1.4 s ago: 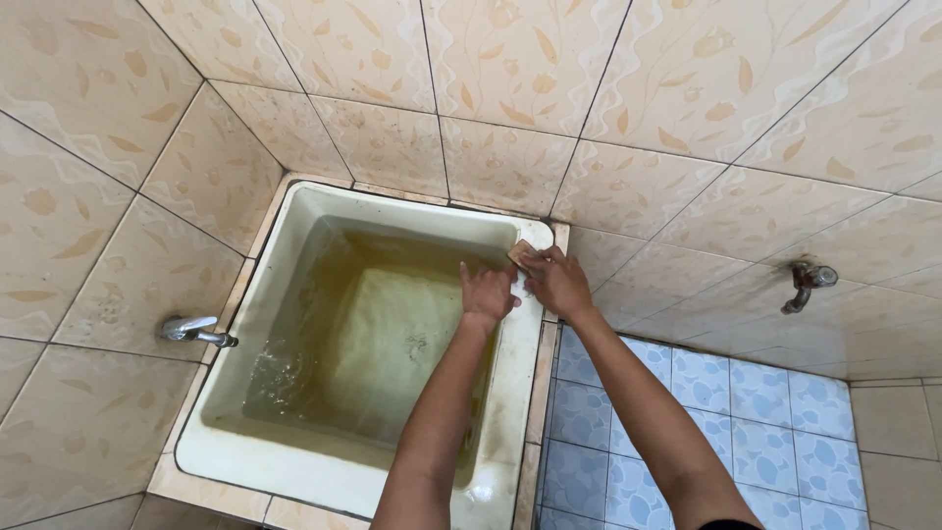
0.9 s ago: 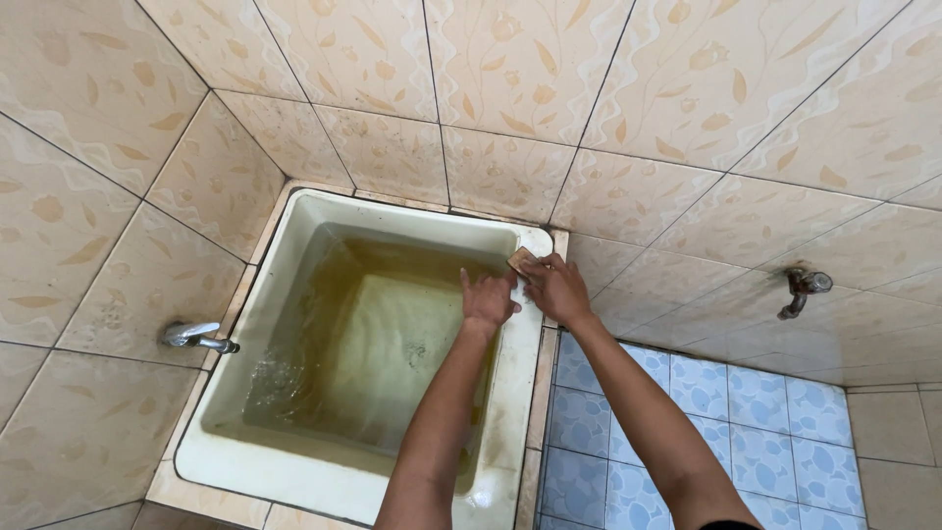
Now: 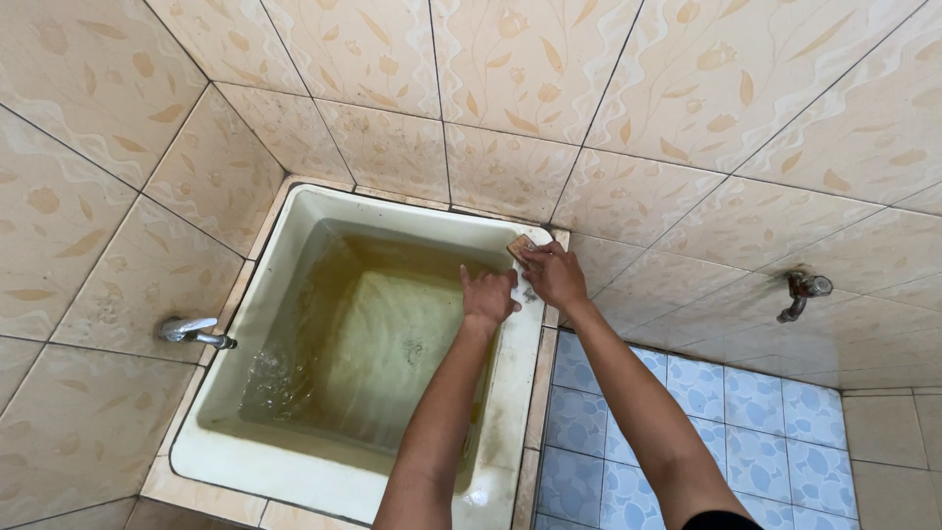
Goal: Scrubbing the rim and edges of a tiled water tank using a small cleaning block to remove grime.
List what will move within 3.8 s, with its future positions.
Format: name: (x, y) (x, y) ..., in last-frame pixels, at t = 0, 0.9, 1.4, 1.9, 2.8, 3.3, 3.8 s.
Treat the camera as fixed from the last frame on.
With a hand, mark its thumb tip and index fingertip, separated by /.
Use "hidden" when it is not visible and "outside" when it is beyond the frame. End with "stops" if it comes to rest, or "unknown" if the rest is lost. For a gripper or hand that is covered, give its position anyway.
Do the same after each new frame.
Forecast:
left hand: (512, 301)/(514, 289) (514, 302)/(514, 287) (514, 303)/(513, 291) (517, 307)/(511, 292) (517, 301)/(508, 293) (517, 304)/(514, 290) (511, 293)/(508, 270)

